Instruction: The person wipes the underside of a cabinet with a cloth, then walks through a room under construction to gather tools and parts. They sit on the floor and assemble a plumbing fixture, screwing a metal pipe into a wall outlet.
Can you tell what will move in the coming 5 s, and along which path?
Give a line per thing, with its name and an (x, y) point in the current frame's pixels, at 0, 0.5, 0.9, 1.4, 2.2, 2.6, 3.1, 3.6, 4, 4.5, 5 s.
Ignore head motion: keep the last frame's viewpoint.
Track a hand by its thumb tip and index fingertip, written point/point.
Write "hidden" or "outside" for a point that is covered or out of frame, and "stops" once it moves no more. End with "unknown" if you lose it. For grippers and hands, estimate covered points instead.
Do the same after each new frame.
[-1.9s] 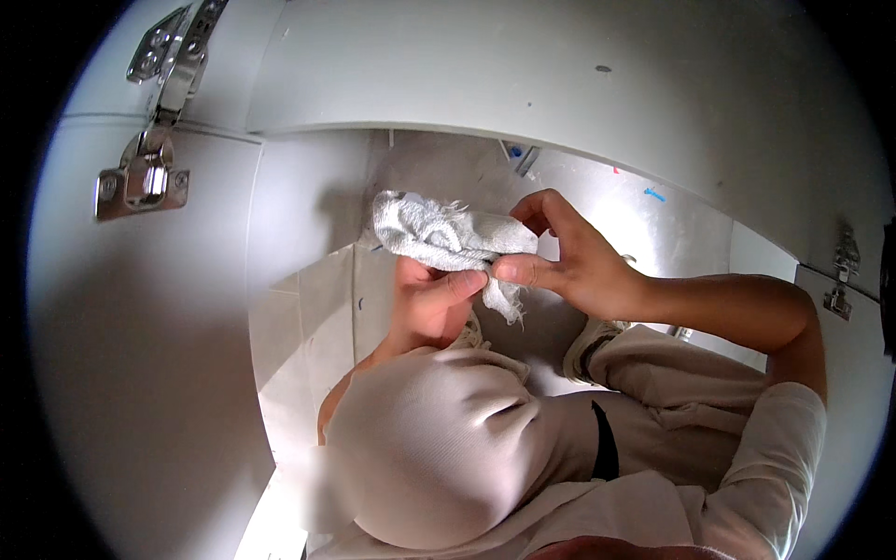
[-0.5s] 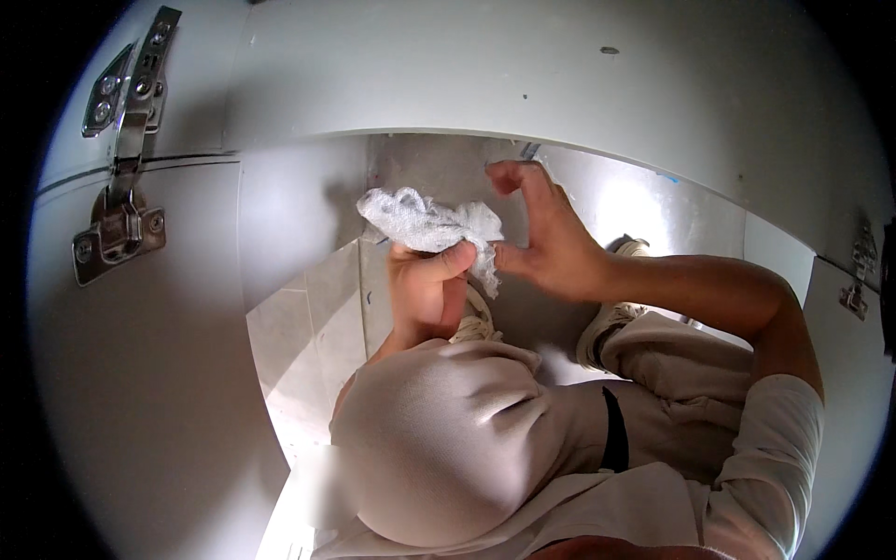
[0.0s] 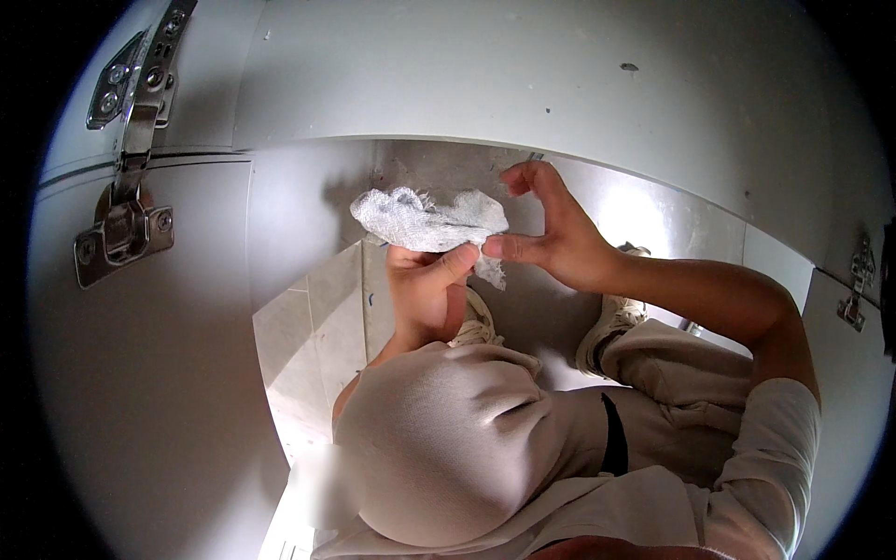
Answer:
white cloth rag: (431, 224) (426, 233) (437, 232) (445, 242) (454, 248) (456, 244) (441, 233) (437, 223) (444, 232) stops
left hand: (473, 249)/(456, 218) (472, 261)/(450, 218) (476, 264)/(456, 219) (469, 269)/(449, 223) (471, 263)/(451, 211) (472, 263)/(459, 222) (471, 267)/(456, 225) (469, 260)/(458, 214) (477, 256)/(467, 226) (480, 250)/(473, 226) (473, 251)/(465, 221)
right hand: (489, 251)/(510, 180) (632, 381)/(614, 338) unknown

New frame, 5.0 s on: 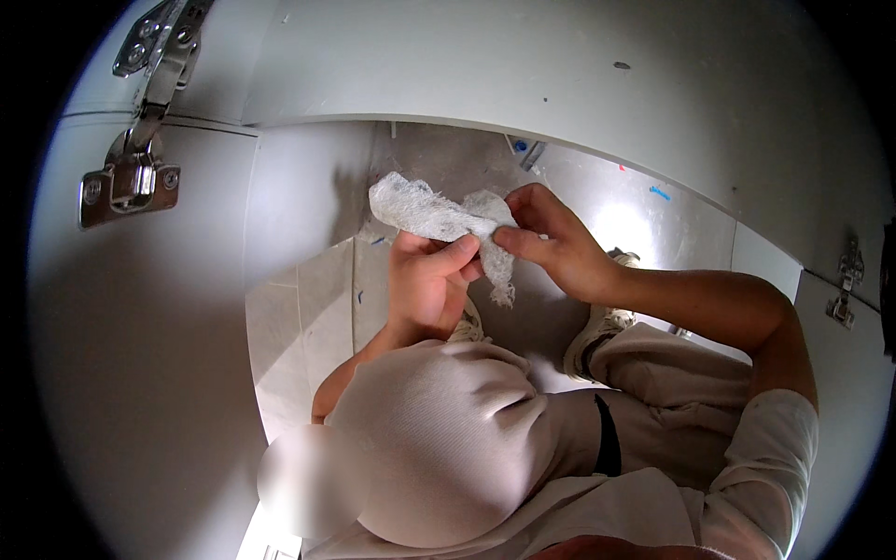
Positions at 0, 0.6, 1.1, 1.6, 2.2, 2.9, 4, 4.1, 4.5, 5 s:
white cloth rag: (445, 218) (435, 252) (434, 251) (437, 253) (469, 284) (475, 283) (457, 262) (452, 260) (547, 217) (655, 274)
left hand: (468, 237)/(462, 206) (449, 266)/(434, 227) (437, 262)/(424, 223) (439, 263)/(427, 227) (439, 262)/(431, 234) (446, 256)/(444, 232) (447, 267)/(444, 237) (449, 264)/(445, 233) (554, 239)/(555, 211) (648, 292)/(668, 271)
right hand: (499, 232)/(506, 215) (488, 269)/(495, 258) (607, 378)/(592, 351) unknown

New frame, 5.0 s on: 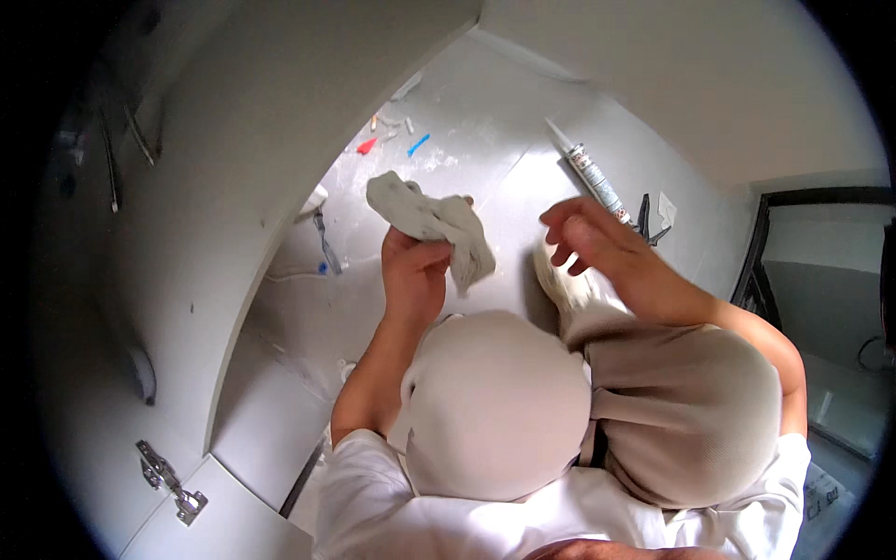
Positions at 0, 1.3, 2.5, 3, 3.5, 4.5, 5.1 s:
white cloth rag: (434, 221) (508, 207) (494, 215) (495, 212) (487, 208) (408, 330) (415, 483)
caulking gun with sealant tube: (605, 193) (605, 193) (605, 193) (605, 193) (605, 193) (611, 196) (544, 271)
left hand: (447, 240)/(446, 201) (504, 216)/(487, 174) (487, 228)/(473, 193) (476, 229)/(460, 200) (470, 230)/(453, 198) (414, 346)/(385, 337) (432, 489)/(416, 488)
right hand: (579, 214)/(552, 227) (521, 185)/(514, 164) (504, 223)/(502, 156) (507, 224)/(511, 161) (507, 216)/(507, 209) (616, 225)/(619, 190) (576, 294)/(561, 250)

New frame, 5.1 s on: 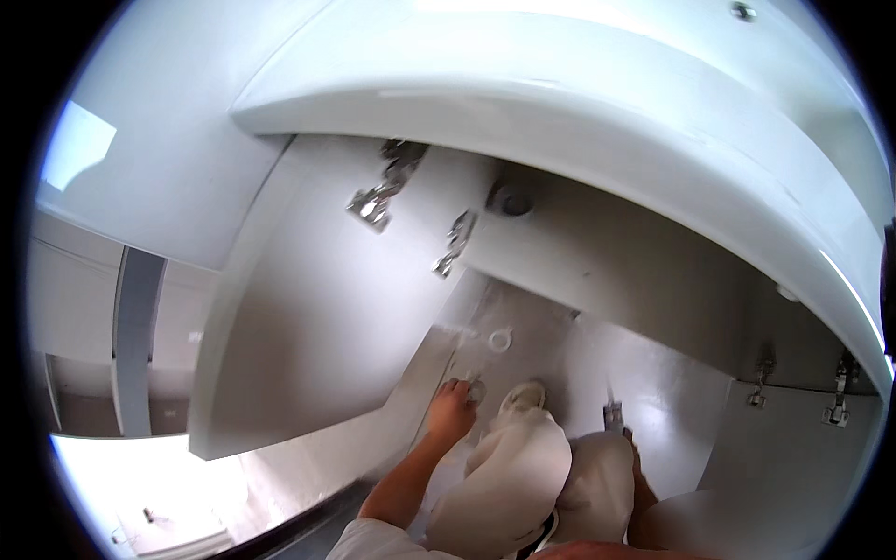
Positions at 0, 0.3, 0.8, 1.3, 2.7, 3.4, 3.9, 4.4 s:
white cloth rag: (473, 389) (435, 465) (429, 494) (304, 543) outside outside outside outside
caulking gun with sealant tube: (615, 423) (607, 422) (596, 430) (346, 467) (152, 449) (176, 540) outside outside
left hand: (472, 402)/(470, 391) (429, 472)/(423, 463) (425, 516)/(415, 512) (314, 558)/(299, 554) outside outside outside outside
right hand: (605, 447)/(626, 429) (602, 443)/(620, 414) (606, 446)/(614, 411) (401, 475)/(388, 442) (164, 435)/(164, 425) (180, 531)/(179, 526) outside/(191, 558) outside

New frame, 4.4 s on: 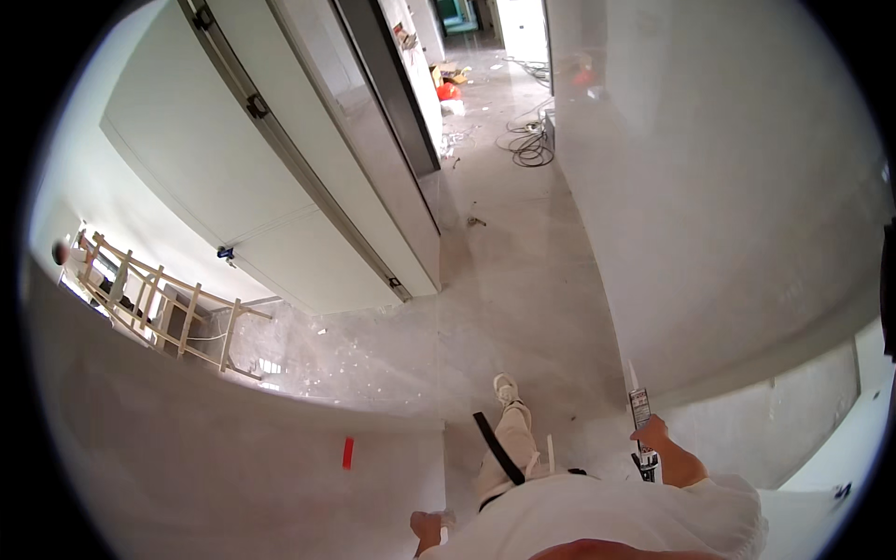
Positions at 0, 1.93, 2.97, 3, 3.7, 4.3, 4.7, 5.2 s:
white cloth rag: (447, 522) (429, 121) (441, 66) (441, 66) (428, 62) (408, 79) (330, 81) hidden
caulking gun with sealant tube: (643, 423) (524, 101) (526, 65) (524, 61) (494, 55) (463, 51) stops
left hand: (436, 514)/(429, 517) (426, 122)/(422, 121) (439, 67)/(436, 67) (440, 66)/(436, 66) (429, 61)/(427, 63) (402, 80)/(403, 81) (343, 82)/(337, 85) (412, 78)/(411, 80)
right hand: (632, 442)/(647, 430) (516, 105)/(526, 105) (521, 68)/(525, 69) (520, 65)/(524, 65) (494, 57)/(497, 58) (465, 51)/(467, 51) (456, 49)/(459, 47) (455, 51)/(458, 48)

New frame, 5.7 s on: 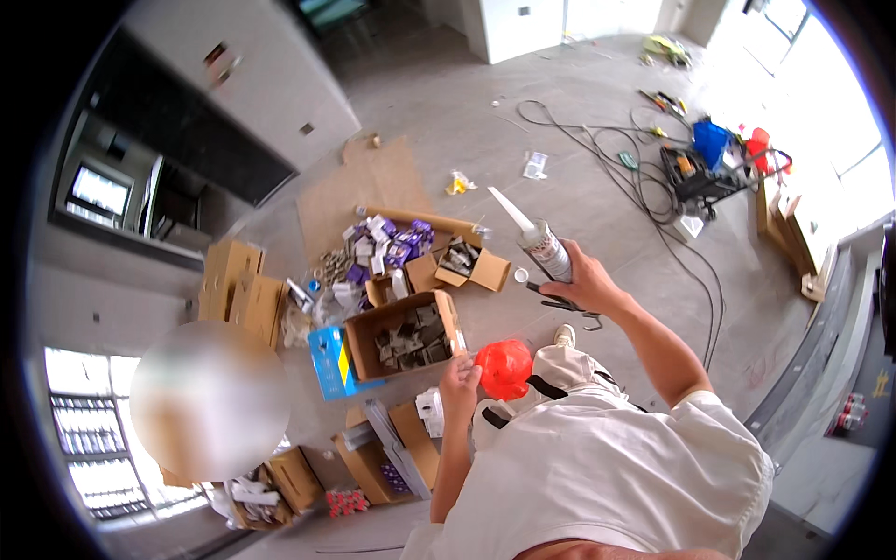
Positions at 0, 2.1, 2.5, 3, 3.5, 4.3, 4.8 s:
caulking gun with sealant tube: (552, 262) (606, 7) (637, 21) (662, 73) stops
left hand: (480, 361)/(471, 351) (589, 17)/(582, 13) (617, 22)/(615, 19) (648, 76)/(649, 69) (645, 83)/(649, 76) (647, 48)/(656, 56) (627, 38)/(623, 40)
right hand: (549, 281)/(560, 234) (673, 67)/(673, 73) (662, 82)/(661, 84) (632, 79)/(629, 81) (609, 56)/(603, 50) (651, 48)/(653, 58) (624, 37)/(634, 50)

